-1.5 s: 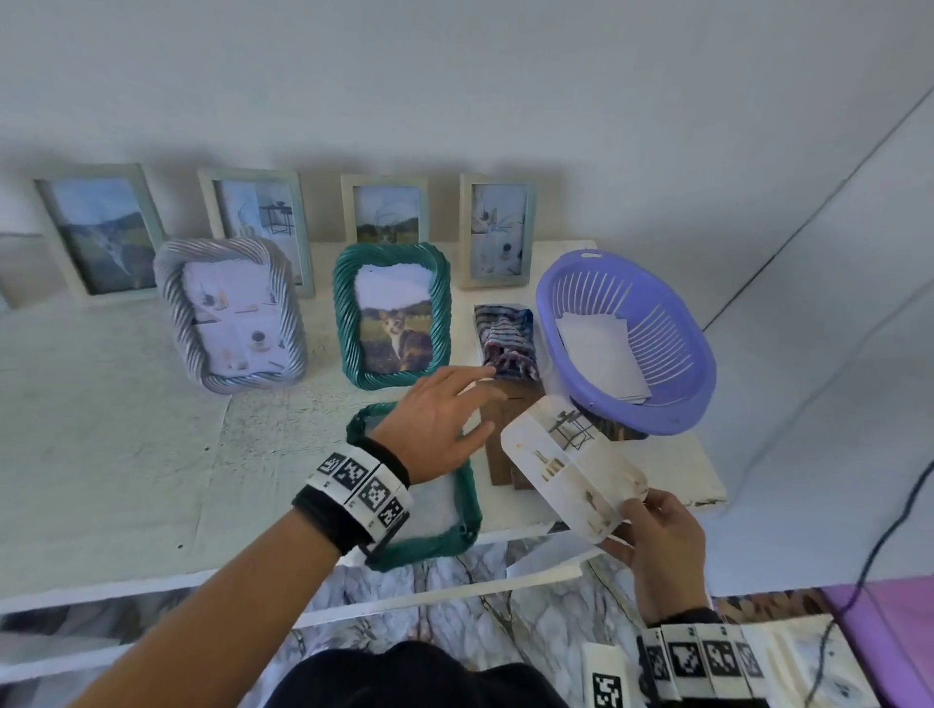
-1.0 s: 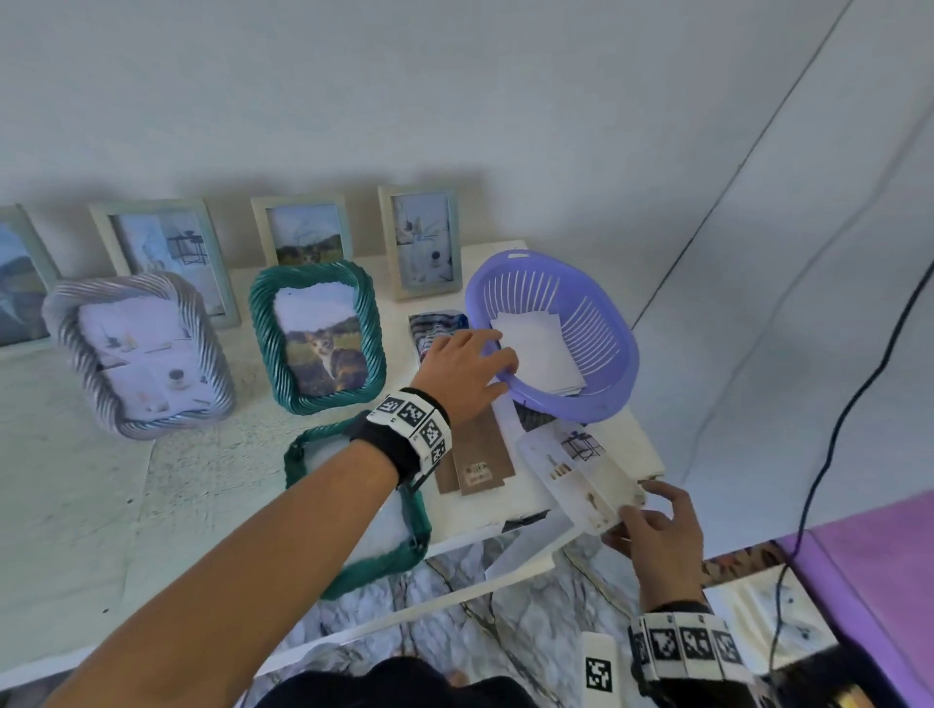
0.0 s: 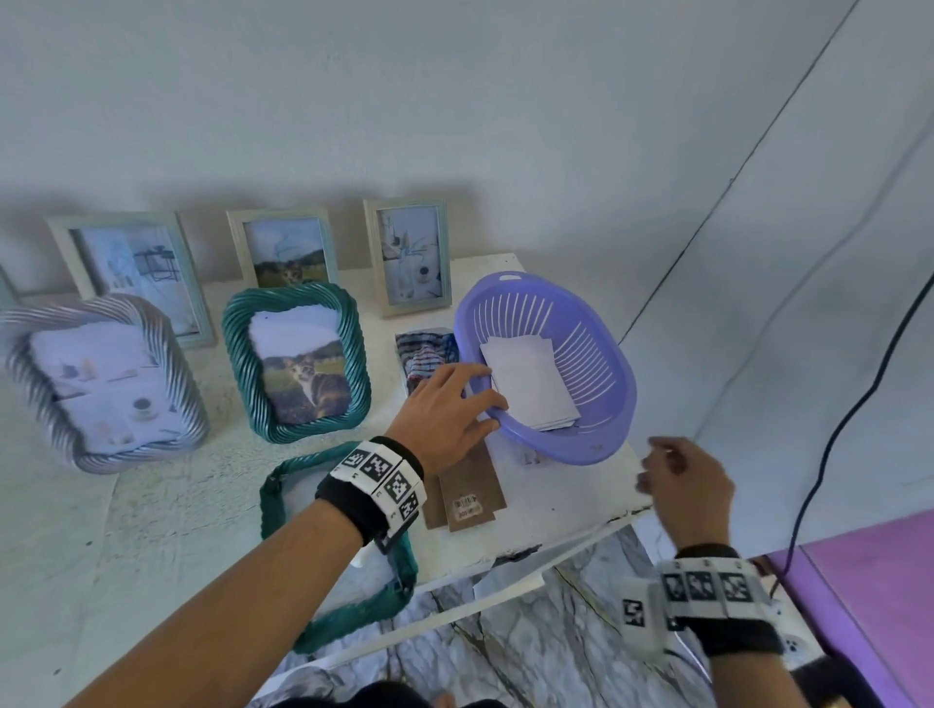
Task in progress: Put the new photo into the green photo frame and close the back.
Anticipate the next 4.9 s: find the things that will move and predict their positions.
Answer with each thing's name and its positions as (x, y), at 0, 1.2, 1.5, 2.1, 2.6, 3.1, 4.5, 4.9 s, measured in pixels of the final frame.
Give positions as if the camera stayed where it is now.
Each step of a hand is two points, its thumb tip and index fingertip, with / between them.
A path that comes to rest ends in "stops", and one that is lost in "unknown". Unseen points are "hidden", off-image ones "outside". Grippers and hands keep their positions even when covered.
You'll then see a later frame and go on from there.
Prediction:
cat photo with white back: (530, 381) (532, 382) (527, 373) (443, 387) (330, 515) (352, 532) (417, 497) (431, 476)
purple plastic basket: (546, 366) (534, 366) (537, 367) (500, 395) stops
left hand: (496, 418)/(495, 407) (500, 422)/(499, 410) (500, 421)/(498, 409) (388, 386)/(398, 369) (280, 508)/(283, 501) (283, 528)/(284, 536) (296, 522)/(282, 533) (296, 521)/(283, 533)
right hand: (658, 460)/(644, 449) (521, 373)/(520, 320) (536, 320)/(519, 319) (473, 318)/(457, 303) (375, 480)/(371, 465) (388, 490)/(380, 480) (414, 471)/(415, 470) (365, 494)/(382, 508)

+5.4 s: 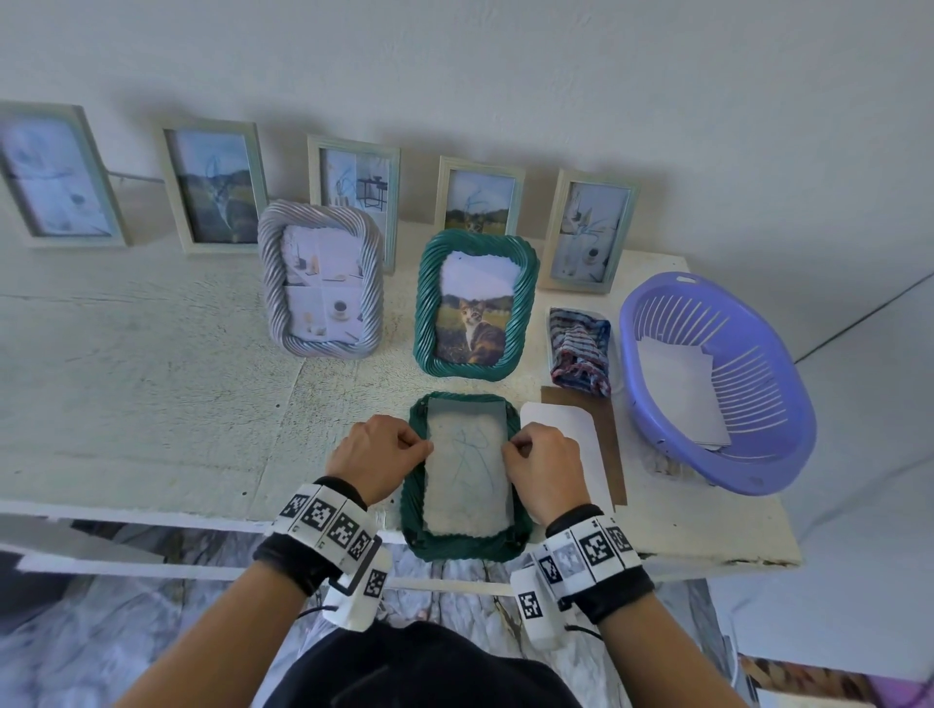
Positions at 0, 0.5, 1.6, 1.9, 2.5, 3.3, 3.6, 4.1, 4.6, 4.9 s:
cat photo with white back: (572, 450) (572, 450) (572, 450) (561, 463) (572, 457) (471, 468) stops
brown cardboard frame backing: (603, 431) (603, 431) (603, 431) (603, 431) (603, 431) (603, 431) (603, 431) (603, 431) (603, 431) (570, 444)
left hand: (432, 439)/(421, 455) (430, 445)/(418, 457) (428, 447)/(416, 456) (426, 456)/(419, 453) (427, 460)/(421, 437) (423, 455)/(428, 428) (421, 453)/(425, 426) (422, 456)/(425, 429) (421, 453)/(418, 426) (448, 480)/(455, 446)
right hand: (505, 440)/(507, 448) (505, 442)/(507, 452) (508, 440)/(511, 443) (570, 443)/(600, 434) (608, 437)/(610, 433) (506, 442)/(510, 439) (505, 444)/(511, 442) (496, 449)/(507, 457) (504, 444)/(512, 436) (558, 456)/(577, 437)

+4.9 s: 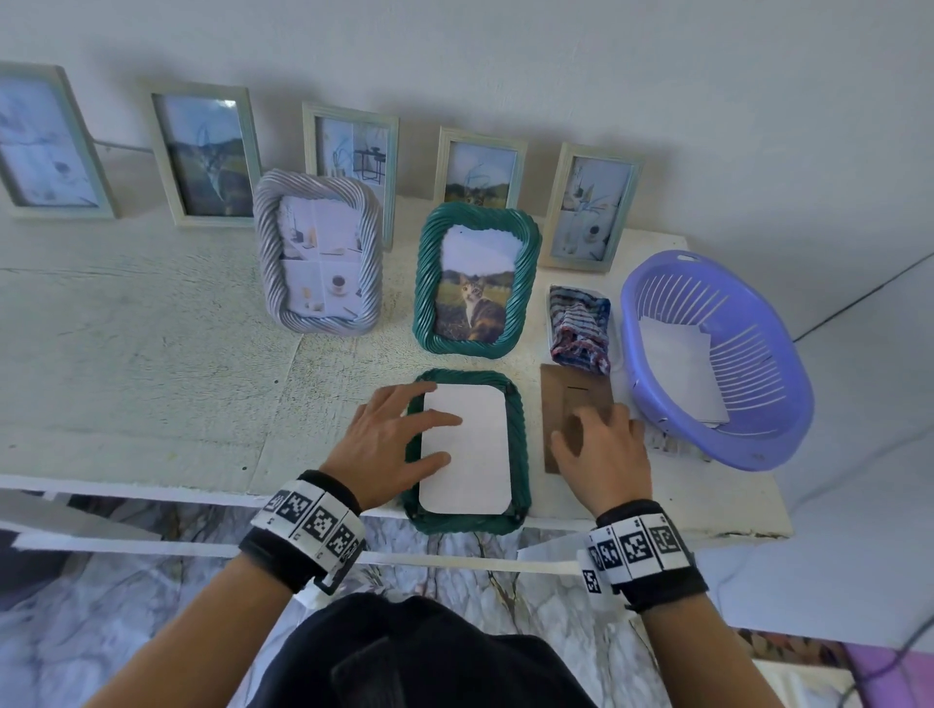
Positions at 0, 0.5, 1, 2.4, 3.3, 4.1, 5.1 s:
brown cardboard frame backing: (576, 413) (576, 413) (579, 427) (463, 444) (463, 449) stops
left hand: (449, 455)/(456, 422) (456, 474)/(462, 444) (455, 474)/(463, 444) (419, 435)/(424, 421) (428, 442)/(433, 419) (463, 485)/(476, 466) (464, 484)/(477, 465)
right hand: (557, 432)/(576, 414) (565, 436)/(586, 417) (571, 447)/(592, 429) (442, 463)/(468, 443) (446, 469)/(465, 445) (516, 524)/(516, 517) (514, 516)/(516, 518)

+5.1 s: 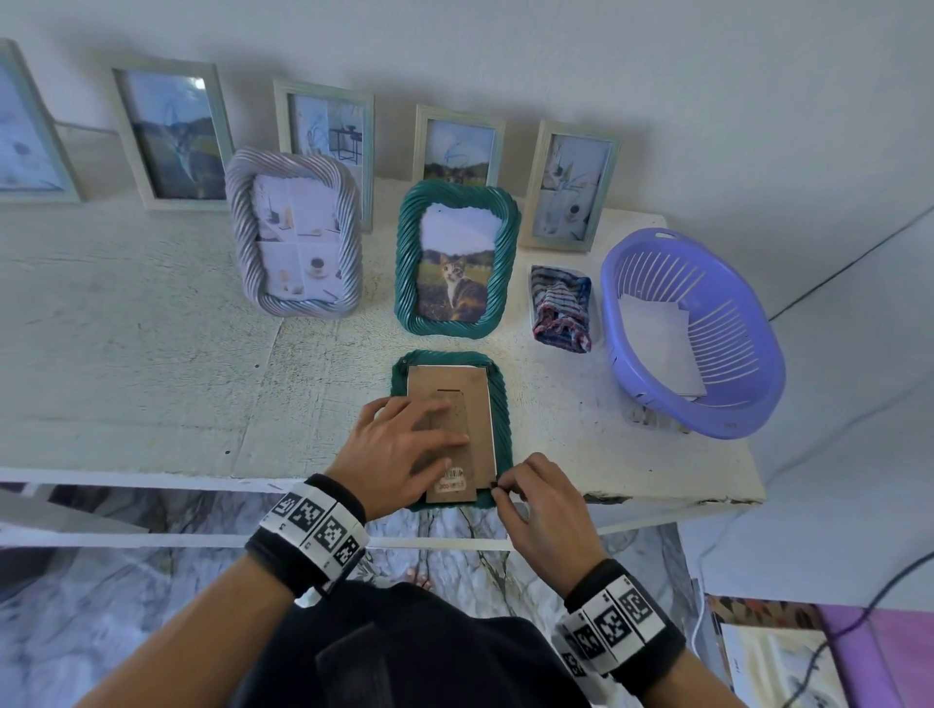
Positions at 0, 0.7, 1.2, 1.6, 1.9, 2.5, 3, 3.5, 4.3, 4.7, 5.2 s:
left hand: (448, 461)/(461, 443) (379, 486)/(386, 480) (381, 502)/(406, 478) (378, 497)/(403, 483) (396, 449)/(408, 439) (463, 411)/(465, 396) (460, 414)/(467, 397) (453, 410)/(469, 389) (405, 384)/(404, 364) (404, 375)/(411, 366) (390, 411)/(385, 372)
right hand: (498, 490)/(501, 492) (450, 504)/(455, 468) (449, 504)/(454, 468) (447, 504)/(453, 468) (454, 469)/(459, 433) (495, 394)/(492, 369) (507, 395)/(485, 372) (488, 395)/(485, 363) (455, 433)/(460, 390) stops

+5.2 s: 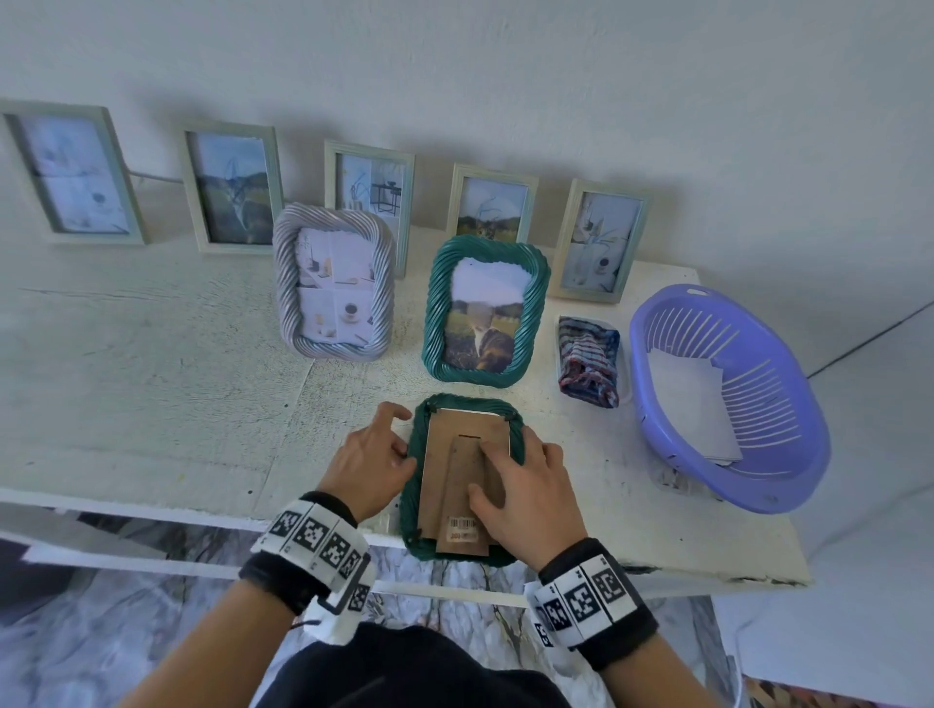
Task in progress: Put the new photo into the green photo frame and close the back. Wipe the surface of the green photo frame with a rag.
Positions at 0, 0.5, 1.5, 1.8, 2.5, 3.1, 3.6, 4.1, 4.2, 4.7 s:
green rope-pattern photo frame: (463, 477) (501, 467) (481, 471) stops
cat photo with white back: hidden (500, 464) (473, 467) stops
striped multicolored rag: (588, 361) (588, 361) (578, 336) (588, 336) (514, 414) (467, 439) (477, 440) (503, 429) (498, 423) (495, 441)
left hand: (411, 459)/(408, 418) (486, 423)/(497, 396) (433, 484)/(440, 433) (432, 485)/(439, 431) (439, 488)/(443, 426) (436, 500)/(448, 405) (437, 501)/(452, 413) stops
right hand: (473, 482)/(481, 442) (531, 446)/(524, 444) (565, 353)/(578, 328) (563, 366)/(572, 336) (531, 459)/(509, 421) (478, 470)/(461, 446) (499, 467)/(479, 444) (523, 457)/(504, 436) (515, 450)/(499, 431) (519, 473)/(497, 449)

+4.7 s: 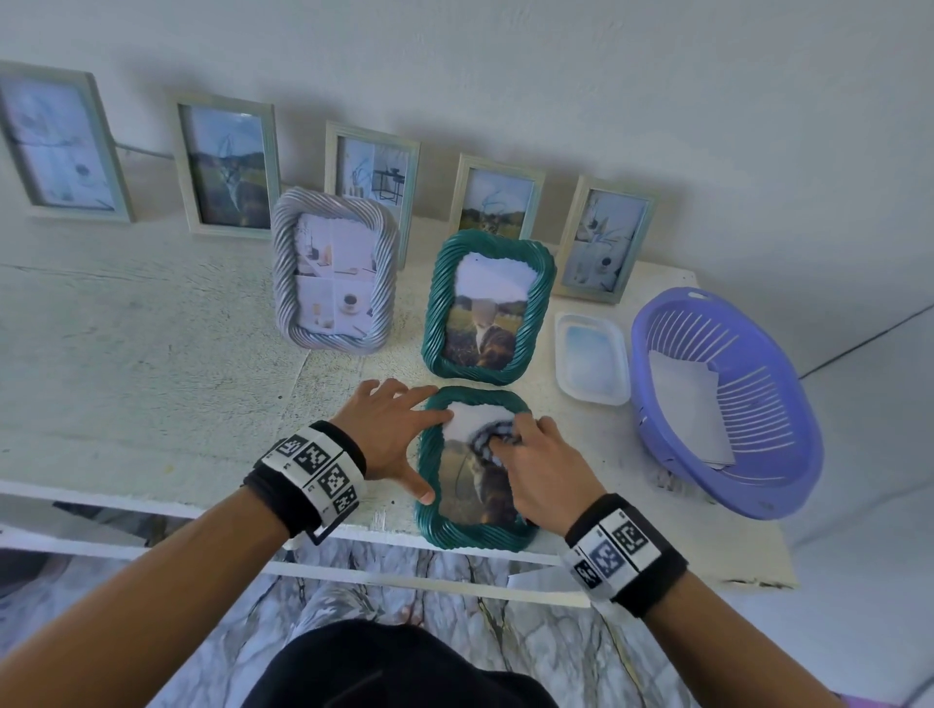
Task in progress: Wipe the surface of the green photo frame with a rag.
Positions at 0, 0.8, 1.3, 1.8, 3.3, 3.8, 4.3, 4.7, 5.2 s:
striped multicolored rag: (495, 439) (469, 461) (499, 439) (492, 456) (467, 489) (486, 468) (474, 450) (470, 473) (516, 492)
right hand: (518, 472)/(495, 448) (495, 488)/(466, 467) (519, 460)/(498, 442) (507, 485)/(489, 469) (493, 534)/(474, 512) (501, 481)/(478, 463) (488, 475)/(471, 448) (495, 524)/(476, 499) (539, 523)/(530, 525)

